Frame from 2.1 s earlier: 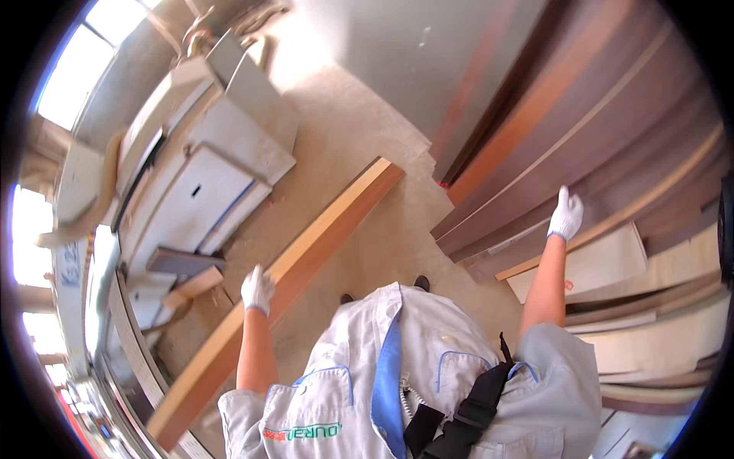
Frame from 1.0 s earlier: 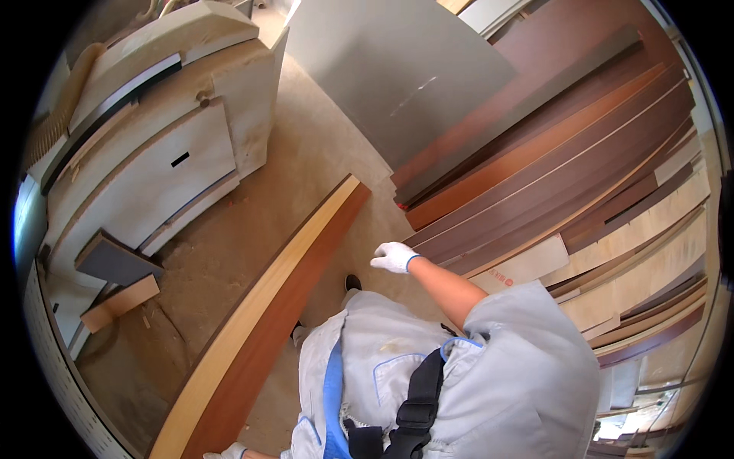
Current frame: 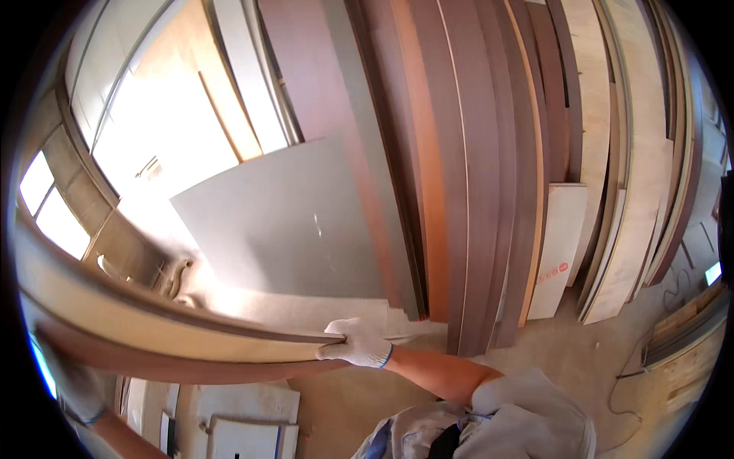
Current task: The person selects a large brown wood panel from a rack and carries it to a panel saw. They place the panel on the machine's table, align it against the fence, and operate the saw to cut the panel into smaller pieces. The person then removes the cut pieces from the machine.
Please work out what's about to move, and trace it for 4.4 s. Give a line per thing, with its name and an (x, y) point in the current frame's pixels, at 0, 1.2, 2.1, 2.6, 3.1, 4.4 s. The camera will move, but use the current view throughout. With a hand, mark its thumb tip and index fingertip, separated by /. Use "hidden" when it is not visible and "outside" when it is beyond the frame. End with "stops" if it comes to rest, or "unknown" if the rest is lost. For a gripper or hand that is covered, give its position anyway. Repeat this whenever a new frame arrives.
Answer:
bundle of reddish-brown and pale wood boards: (143, 335) (221, 131) (321, 167) (413, 155) (432, 143) (366, 39)
bundle of long dark purple-brown boards: (476, 143) (476, 143) (544, 150) (618, 200) (640, 205) (445, 64)
left hand: (74, 334)/(55, 314) (260, 241)/(258, 234) (294, 179)/(295, 179) (376, 125)/(376, 130) (398, 113)/(401, 120) (418, 150)/(415, 154)
right hand: (317, 355)/(327, 345) (474, 165)/(516, 144) (586, 183)/(585, 184) (653, 221)/(645, 220) (660, 242)/(652, 233) (496, 144)/(501, 147)

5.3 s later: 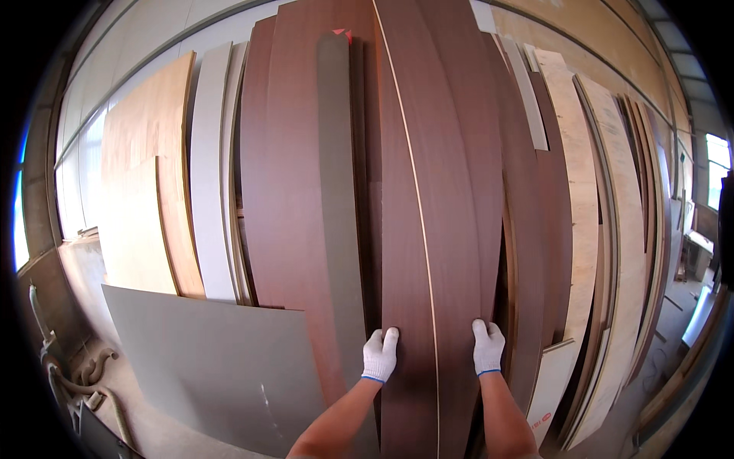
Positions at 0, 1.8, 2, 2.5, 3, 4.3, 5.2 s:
bundle of long dark purple-brown boards: (438, 224) (424, 266) (424, 266) hidden hidden hidden hidden
left hand: (395, 332)/(388, 334) outside outside outside outside unknown
right hand: (475, 323)/(480, 322) (422, 374)/(455, 350) outside unknown

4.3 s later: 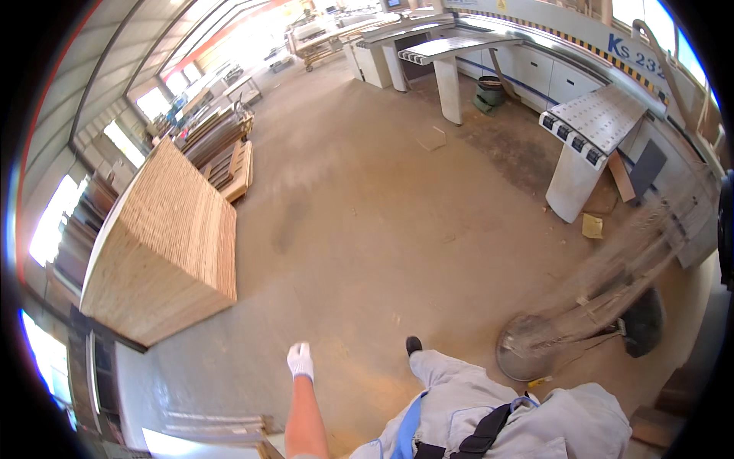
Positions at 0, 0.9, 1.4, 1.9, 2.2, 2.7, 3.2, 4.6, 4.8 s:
left hand: (303, 343)/(304, 343) (303, 232)/(300, 235) (335, 170)/(333, 173) (335, 127)/(333, 133) (363, 70)/(364, 71) (372, 49)/(373, 50) (396, 37)/(396, 38) (314, 88)/(313, 93) (378, 119)/(382, 122)
right hand: (513, 394)/(524, 395) (422, 205)/(430, 209) (423, 118)/(421, 119) (416, 25)/(408, 24) (436, 29)/(433, 28) (433, 13)/(430, 14) (454, 16)/(452, 16) (324, 59)/(326, 60) (298, 70)/(300, 71)

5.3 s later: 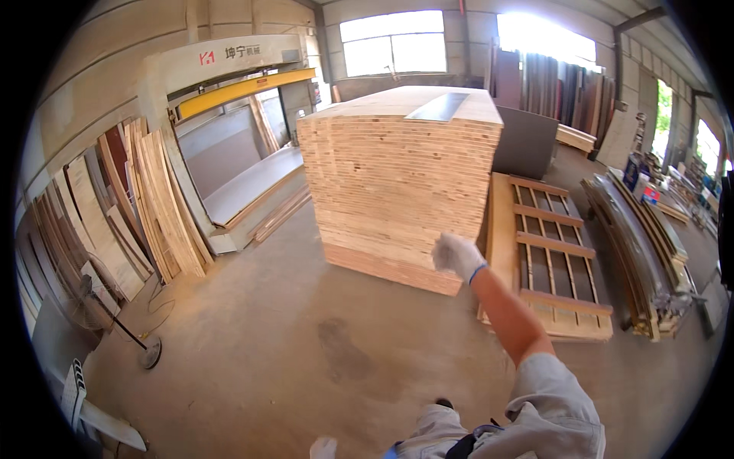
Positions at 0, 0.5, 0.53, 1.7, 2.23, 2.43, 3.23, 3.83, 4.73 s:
thin brown wood panel: (439, 107) (445, 102) (446, 102) outside hidden hidden hidden hidden hidden
left hand: (333, 440)/(331, 439) (299, 350)/(290, 353) (303, 338)/(297, 341) unknown
right hand: (443, 233)/(437, 242) (450, 121)/(445, 127) (449, 122)/(444, 128) (283, 425)/(266, 417) unknown

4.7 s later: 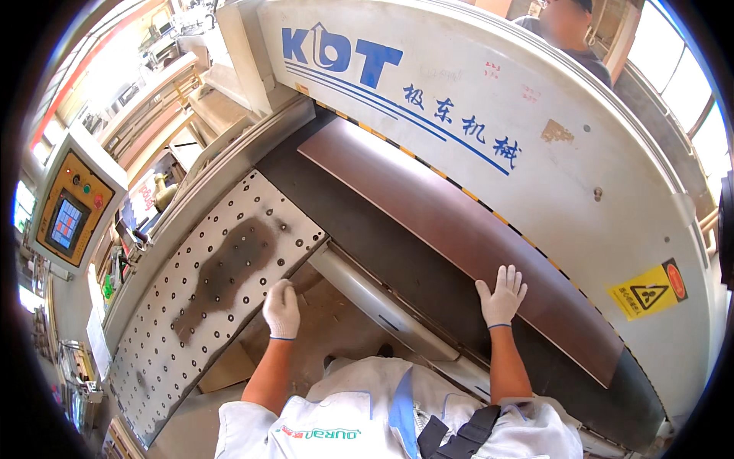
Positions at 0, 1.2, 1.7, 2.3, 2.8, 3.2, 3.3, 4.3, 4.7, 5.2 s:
thin brown wood panel: (470, 235) (465, 188) (476, 205) (485, 212) hidden hidden hidden hidden hidden hidden
left hand: (289, 288)/(287, 282) (193, 247)/(186, 238) (113, 187)/(98, 179) (108, 197)/(94, 188) (156, 255)/(147, 241) (141, 250)/(128, 238) (132, 240)/(118, 229) (88, 228)/(80, 225) (203, 277)/(194, 267) (221, 284)/(214, 277)
right hand: (481, 283)/(506, 268) (478, 224)/(500, 242) (461, 222)/(486, 235) (455, 216)/(488, 227) (462, 217)/(494, 228) (465, 217)/(498, 226) (470, 222)/(504, 225) (455, 248)/(482, 252) (457, 249)/(479, 251) (450, 255)/(468, 259)

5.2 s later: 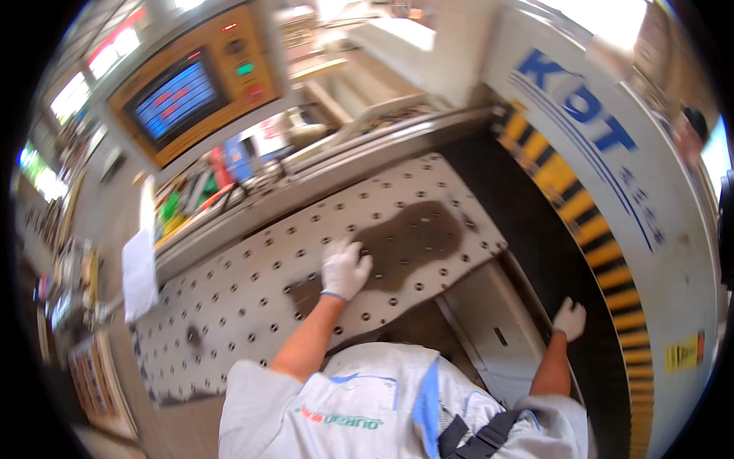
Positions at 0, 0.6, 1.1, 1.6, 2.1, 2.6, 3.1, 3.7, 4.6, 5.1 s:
left hand: (366, 257)/(358, 245) (362, 258)/(355, 246) (360, 258)/(353, 246) (364, 257)/(356, 245) (373, 258)/(365, 246) (374, 256)/(365, 245) (374, 255)/(366, 245) (373, 253)/(364, 243) (445, 227)/(434, 215) (514, 166)/(506, 151)
right hand: (571, 299)/(578, 306) (569, 302)/(577, 307) (568, 302)/(576, 307) (569, 302)/(577, 307) (576, 298)/(584, 305) (577, 296)/(585, 303) (577, 297)/(585, 305) (576, 298)/(584, 305) (551, 300)/(559, 294) (549, 312)/(562, 305)

